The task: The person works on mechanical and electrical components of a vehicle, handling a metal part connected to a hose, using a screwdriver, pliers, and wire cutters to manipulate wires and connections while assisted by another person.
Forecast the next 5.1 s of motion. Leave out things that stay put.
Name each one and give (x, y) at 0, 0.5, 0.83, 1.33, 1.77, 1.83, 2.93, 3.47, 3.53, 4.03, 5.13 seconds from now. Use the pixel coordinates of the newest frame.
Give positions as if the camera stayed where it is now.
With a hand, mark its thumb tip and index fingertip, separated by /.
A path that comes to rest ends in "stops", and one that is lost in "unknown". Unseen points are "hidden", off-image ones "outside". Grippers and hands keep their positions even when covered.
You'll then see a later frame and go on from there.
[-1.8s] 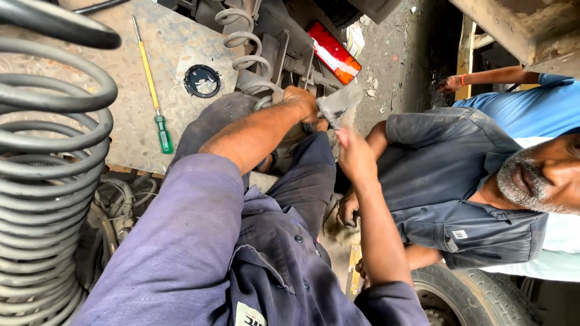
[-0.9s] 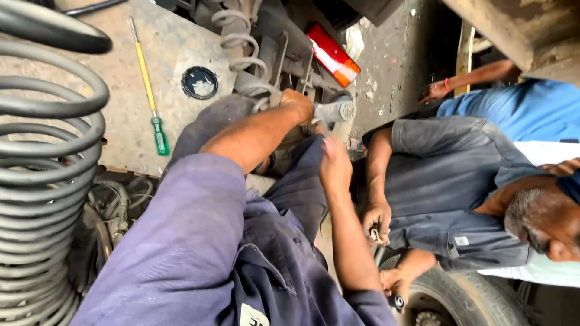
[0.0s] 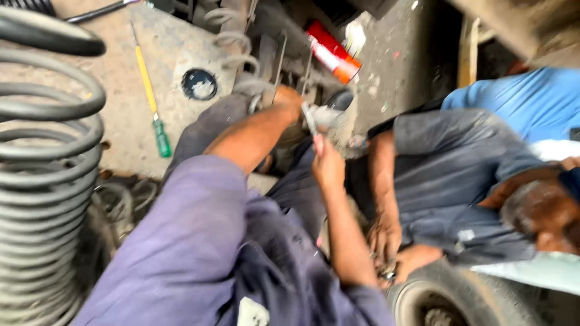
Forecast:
pliers with pink handles: (315, 136) (316, 132) (326, 133) (180, 89) (148, 96) stops
grey coiled cable with white plug: (324, 117) (327, 111) (322, 112) (308, 140) (302, 114) (305, 115) (311, 143) (315, 166) (320, 168) (325, 179) (309, 197)
left hand: (299, 117)/(297, 110) (297, 112)/(295, 105) (306, 103)/(305, 100) (294, 113)/(291, 109) (295, 105)/(288, 101) (295, 104)/(287, 99) (302, 132)/(298, 128) (300, 121)/(300, 123) (296, 130)/(296, 128) (295, 159)/(293, 140) (301, 149)/(299, 142)
right hand: (321, 149)/(323, 137) (317, 144)/(321, 136) (311, 152)/(316, 149) (178, 99)/(183, 88) (197, 109)/(190, 88) (261, 111)/(261, 96) (327, 160)/(315, 151) (301, 179)/(306, 167) (306, 181)/(310, 170) (315, 192)/(311, 180) (308, 153)/(301, 149)

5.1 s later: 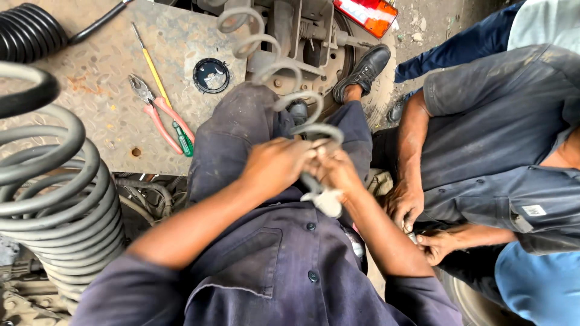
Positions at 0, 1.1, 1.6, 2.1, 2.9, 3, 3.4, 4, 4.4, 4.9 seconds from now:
grey coiled cable with white plug: (327, 201) (330, 199) (310, 196) (326, 194) (353, 183) (344, 182) (329, 166) (319, 166) (345, 169) (347, 181)
left hand: (309, 150)/(307, 141) (326, 137)/(319, 126) (326, 115)/(319, 113) (319, 143)/(298, 141) (295, 144)/(291, 132) (285, 140)/(281, 128) (289, 132)/(288, 140) (313, 134)/(301, 138) (299, 135)/(308, 139) (309, 152)/(304, 160)
right hand: (322, 151)/(314, 147) (308, 144)/(313, 143) (311, 154)/(303, 143) (309, 161)/(311, 139) (338, 159)/(337, 146) (338, 158)/(335, 145) (353, 144)/(322, 135) (314, 189)/(324, 158) (331, 188)/(335, 169) (338, 201)/(338, 177)

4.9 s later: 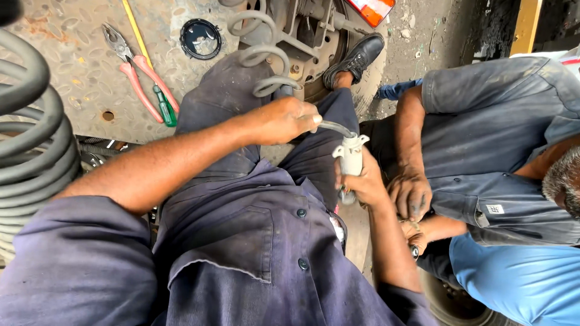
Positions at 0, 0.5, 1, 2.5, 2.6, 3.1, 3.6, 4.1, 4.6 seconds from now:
grey coiled cable with white plug: (351, 157) (353, 161) (347, 176) (332, 84) (326, 91) (322, 96) stops
left hand: (317, 121)/(309, 130) (307, 144)/(297, 147) (306, 175)/(298, 168) (291, 63)/(298, 87) (288, 69)/(296, 91) (297, 78)/(302, 101) (309, 74)/(307, 97) (309, 73)/(311, 89) (309, 74)/(304, 98)
right hand: (338, 176)/(340, 153) (355, 176)/(351, 153) (350, 190)/(344, 168) (414, 159)/(404, 116) (397, 156)/(398, 122) (397, 139)/(378, 122) (385, 131)/(365, 133) (380, 130)/(361, 135) (376, 131)/(361, 136)

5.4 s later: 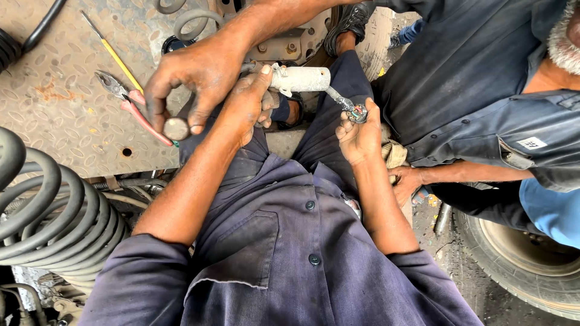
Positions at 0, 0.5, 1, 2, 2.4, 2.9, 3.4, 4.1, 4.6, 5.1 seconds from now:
grey coiled cable with white plug: (301, 80) (300, 83) (316, 80) (307, 95) (289, 75) (287, 87) (278, 88) (270, 96) (277, 74) (285, 53)
small cylindrical metal part: (177, 129) (177, 129) (177, 129) (177, 129) (191, 171) (104, 213) outside (48, 323) hidden hidden
left hand: (267, 67)/(278, 86) (242, 110)/(219, 109) (270, 62)/(271, 66) (146, 151)/(137, 129) (203, 199)/(187, 167) (121, 230)/(68, 214) outside outside (48, 321)/outside (99, 298)/(104, 308)
right hand: (371, 98)/(354, 106) (368, 101)/(352, 111) (372, 101)/(356, 110) (332, 111)/(316, 120) (316, 132)/(304, 125) (300, 134)/(293, 124) (299, 134)/(296, 130) (285, 121)/(281, 120) (296, 118)/(294, 115) (308, 108)/(303, 103)

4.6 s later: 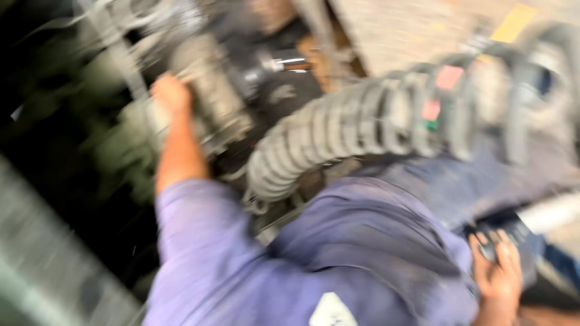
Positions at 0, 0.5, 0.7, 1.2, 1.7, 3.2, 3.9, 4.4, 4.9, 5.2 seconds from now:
grey coiled cable with white plug: (549, 215) outside (578, 219) (578, 219) (566, 223) outside outside (572, 231) (572, 244) (574, 219)
left hand: (175, 73)/(169, 77) (210, 106)/(204, 115) (207, 106)/(197, 114) (207, 101)/(187, 110) (225, 101)/(200, 100) (215, 107)/(191, 119) (219, 114)/(201, 107) unknown
right hand: (503, 244)/(501, 237) (529, 259)/(524, 247) (523, 257)/(519, 244) (525, 258)/(521, 246) (515, 263)/(510, 249) (544, 271)/(539, 260) (547, 279)/(543, 268) (524, 271)/(518, 258) (523, 278)/(517, 265) (520, 257)/(516, 246)

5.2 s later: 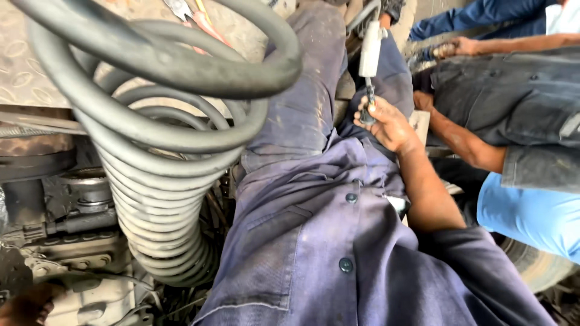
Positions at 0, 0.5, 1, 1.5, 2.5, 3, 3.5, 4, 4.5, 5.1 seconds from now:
grey coiled cable with white plug: (371, 49) (374, 48) (386, 45) (379, 49) (380, 50) (382, 52) (383, 57) (400, 66) (386, 48) (367, 68)
left hand: (48, 271)/(33, 281) (41, 260)/(26, 264) (371, 146)/(364, 138) (379, 93)/(372, 96) (386, 96)/(379, 93) (386, 87)/(383, 87) (392, 86)/(390, 81) (408, 93)/(409, 91) (394, 80)/(391, 79) (365, 114)/(361, 107)
right hand: (373, 108)/(365, 102) (377, 108)/(368, 101) (374, 111)/(373, 102) (368, 112)/(372, 100) (369, 118)/(370, 109) (376, 115)/(375, 108) (388, 97)/(383, 99) (375, 94)/(373, 104) (398, 92)/(384, 95) (368, 118)/(366, 104)

